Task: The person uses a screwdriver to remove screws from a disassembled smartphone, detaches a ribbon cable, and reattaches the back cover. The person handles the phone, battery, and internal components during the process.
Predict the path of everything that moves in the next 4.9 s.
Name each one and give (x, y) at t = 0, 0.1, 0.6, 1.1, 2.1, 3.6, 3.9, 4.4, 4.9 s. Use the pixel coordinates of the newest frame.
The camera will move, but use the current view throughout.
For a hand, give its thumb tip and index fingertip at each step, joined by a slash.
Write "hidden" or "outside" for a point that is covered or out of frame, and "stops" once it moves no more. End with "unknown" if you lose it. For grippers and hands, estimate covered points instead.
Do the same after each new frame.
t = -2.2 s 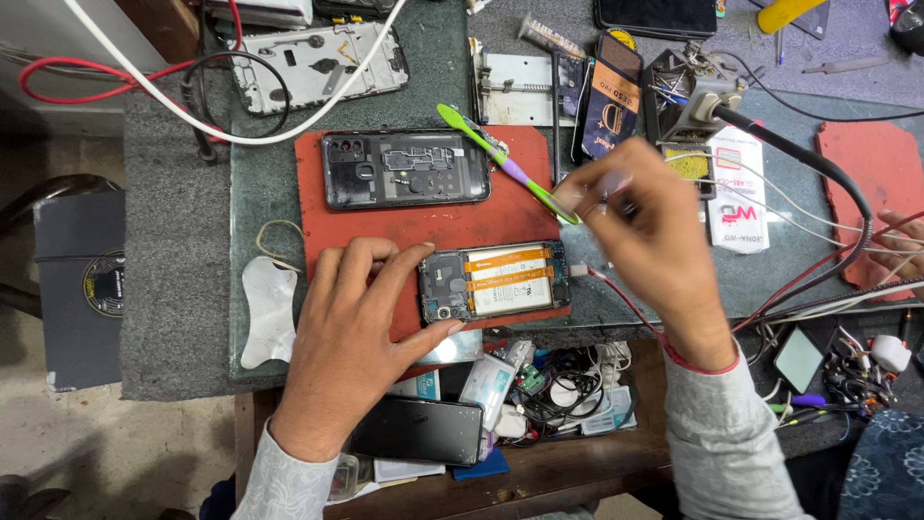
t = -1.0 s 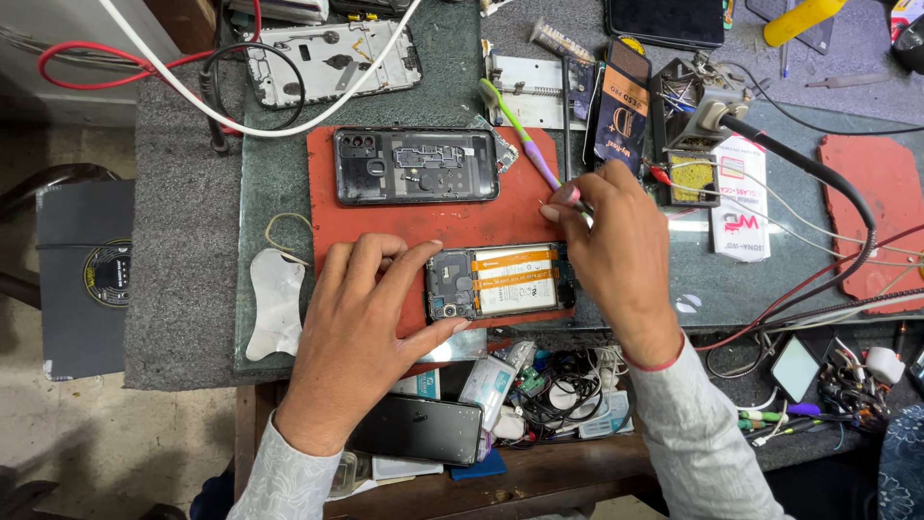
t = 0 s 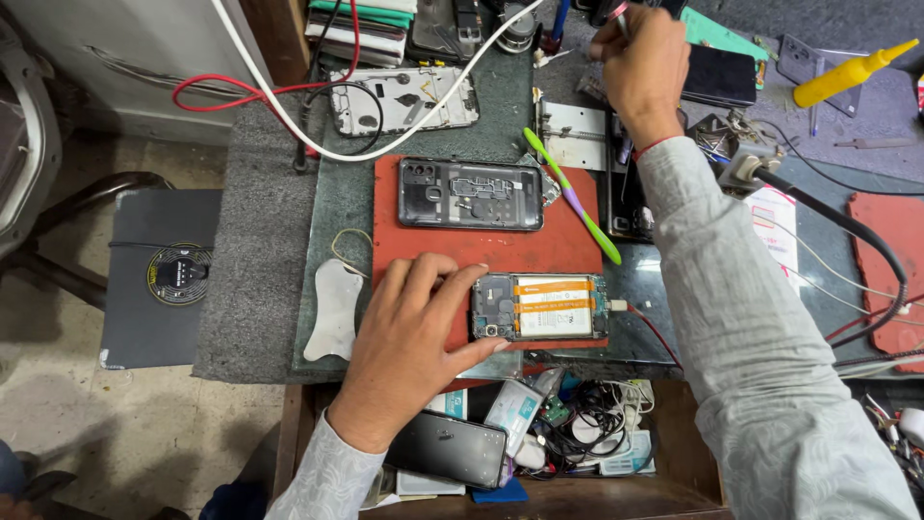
gray precision screwdriver with pink-red cap: (622, 23) (616, 18) (673, 8) (555, 141) (599, 217) (584, 252) (581, 252) (553, 264) (541, 258)
right hand: (612, 46)/(604, 39) (603, 40)/(599, 33) outside/(647, 11) (533, 155)/(543, 136) (569, 222)/(632, 179) (556, 251)/(611, 223) (554, 254)/(608, 224) (527, 271)/(564, 222) (537, 254)/(536, 225)

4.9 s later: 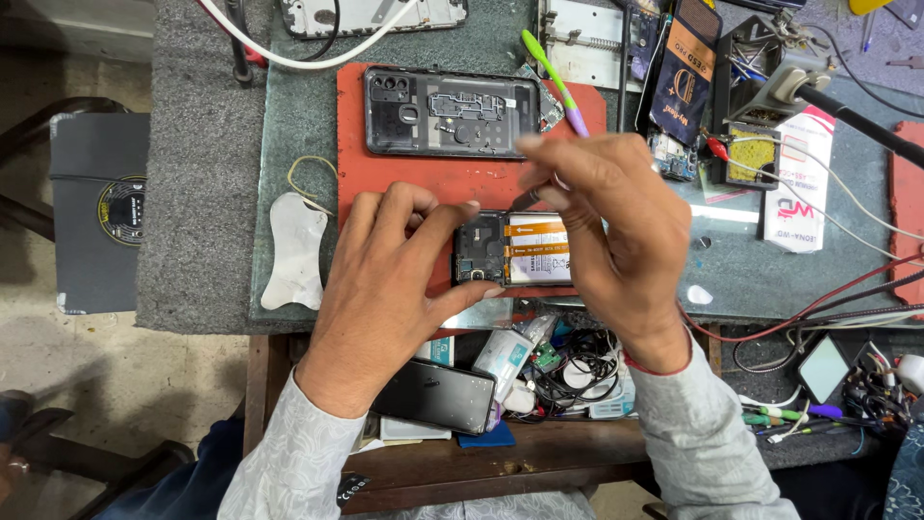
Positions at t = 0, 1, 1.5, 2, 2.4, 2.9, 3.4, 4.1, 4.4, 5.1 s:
gray precision screwdriver with pink-red cap: (537, 194) (540, 192) (545, 178) (565, 94) (603, 130) (590, 287) (588, 284) (584, 288) (572, 302) (532, 291)
right hand: (533, 188)/(531, 150) (542, 182)/(535, 148) (534, 195)/(561, 116) (537, 107)/(590, 65) (567, 145)/(641, 104) (570, 296)/(635, 263) (572, 292)/(632, 266) (568, 296)/(627, 269) (552, 297)/(593, 279) (528, 295)/(536, 262)

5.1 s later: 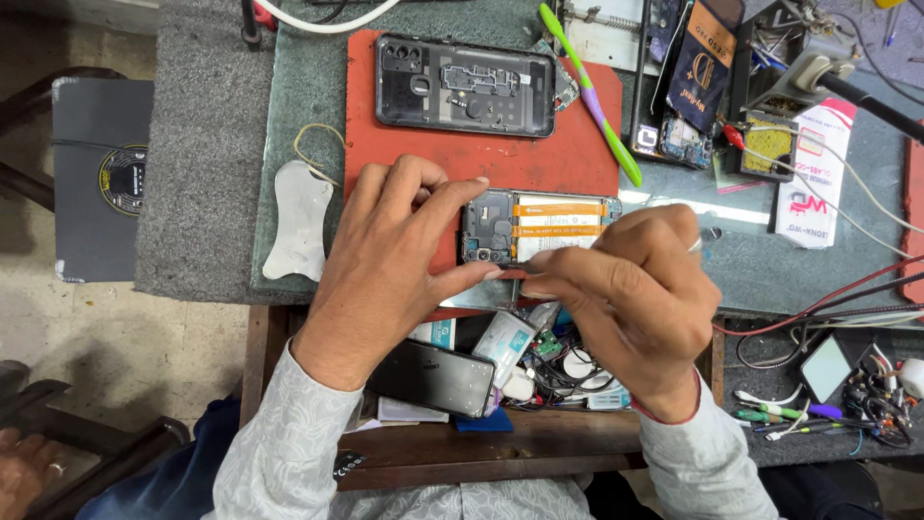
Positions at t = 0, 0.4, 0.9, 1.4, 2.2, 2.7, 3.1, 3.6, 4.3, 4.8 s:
gray precision screwdriver with pink-red cap: (540, 272) (541, 262) (537, 262) (538, 266) (597, 102) (594, 93) (614, 123) (568, 180) (572, 188) (565, 202)
left hand: (488, 280)/(481, 186) (485, 278)/(483, 185) (487, 279)/(481, 187) (483, 290)/(484, 183) (479, 281)/(477, 184) (479, 283)/(474, 186) (492, 286)/(469, 185) (479, 223)/(460, 195) (471, 217)/(462, 202) (470, 217)/(463, 201)
right hand: (536, 276)/(547, 242) (556, 271)/(550, 243) (548, 273)/(552, 237) (543, 277)/(546, 246) (571, 112)/(637, 72) (563, 107)/(625, 61) (580, 128)/(660, 82) (543, 187)/(613, 144) (543, 197)/(616, 158) (539, 210)/(610, 171)

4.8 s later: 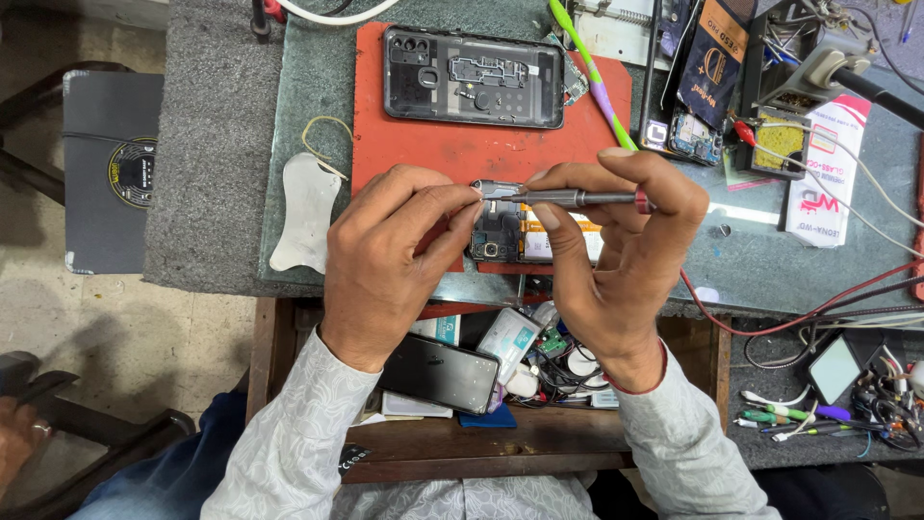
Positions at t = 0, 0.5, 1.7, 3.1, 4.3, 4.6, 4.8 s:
gray precision screwdriver with pink-red cap: (572, 198) (577, 198) (514, 254) (484, 267) (536, 334) (522, 333) (518, 335)
left hand: (475, 213)/(469, 197) (478, 216)/(471, 199) (467, 223)/(463, 209) (451, 230)/(457, 205) (467, 225)/(463, 211) stops
right hand: (544, 206)/(618, 166) (540, 203)/(621, 162) (499, 257)/(528, 216) (474, 271)/(462, 229) (512, 282)/(499, 260) (502, 288)/(480, 259) (493, 286)/(484, 266)

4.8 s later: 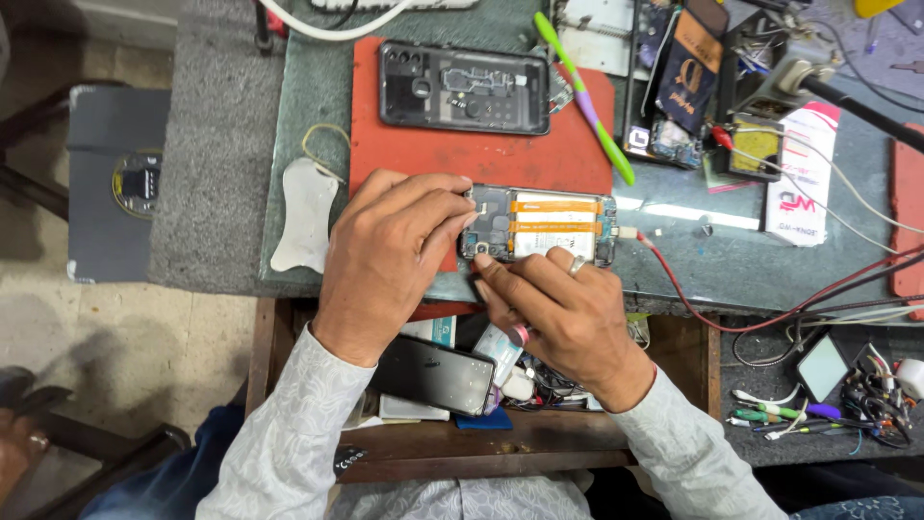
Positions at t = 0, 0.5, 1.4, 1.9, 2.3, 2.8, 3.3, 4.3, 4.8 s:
gray precision screwdriver with pink-red cap: (514, 325) (712, 229) (590, 99) (568, 134) (577, 137) (554, 147) (548, 150) (485, 145) (486, 144)
left hand: (464, 222)/(466, 204) (412, 105)/(430, 62) (452, 160)/(442, 131) (467, 176)/(460, 148) (468, 176)/(461, 162) (443, 151)/(436, 138) (444, 153)/(434, 142) (434, 148)/(424, 141) (444, 152)/(435, 145)
right hand: (489, 279)/(481, 257) (664, 182)/(650, 187) (573, 96)/(632, 58) (556, 127)/(614, 100) (571, 130)/(634, 93) (538, 145)/(595, 114) (531, 147)/(583, 117) (490, 141)/(467, 91) (491, 140)/(480, 91)

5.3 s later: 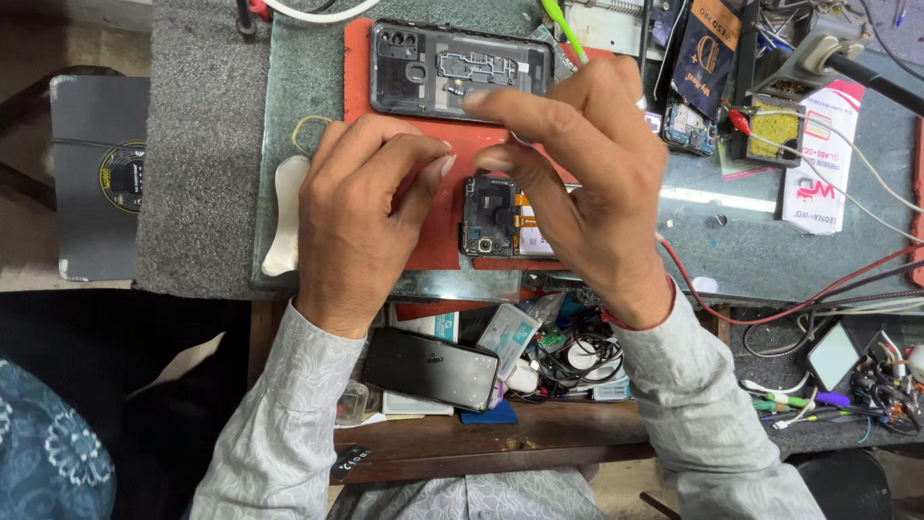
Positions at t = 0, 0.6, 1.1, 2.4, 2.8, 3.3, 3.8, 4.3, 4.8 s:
gray precision screwdriver with pink-red cap: (492, 150) (494, 156) (493, 148) (561, 140) (626, 159) (618, 198) (581, 201) (566, 192) (561, 178)
left hand: (447, 163)/(438, 152) (444, 166)/(437, 158) (443, 173)/(441, 162) (465, 176)/(457, 169) (503, 237)/(494, 198) (500, 268)/(500, 242) (495, 271)/(495, 253) (493, 275)/(499, 232) (496, 263)/(499, 231)
right hand: (491, 150)/(483, 106) (498, 148)/(474, 102) (486, 163)/(488, 89) (534, 142)/(603, 91) (611, 158)/(686, 106) (603, 200)/(675, 150) (570, 206)/(624, 156) (585, 196)/(598, 148) (566, 183)/(578, 131)

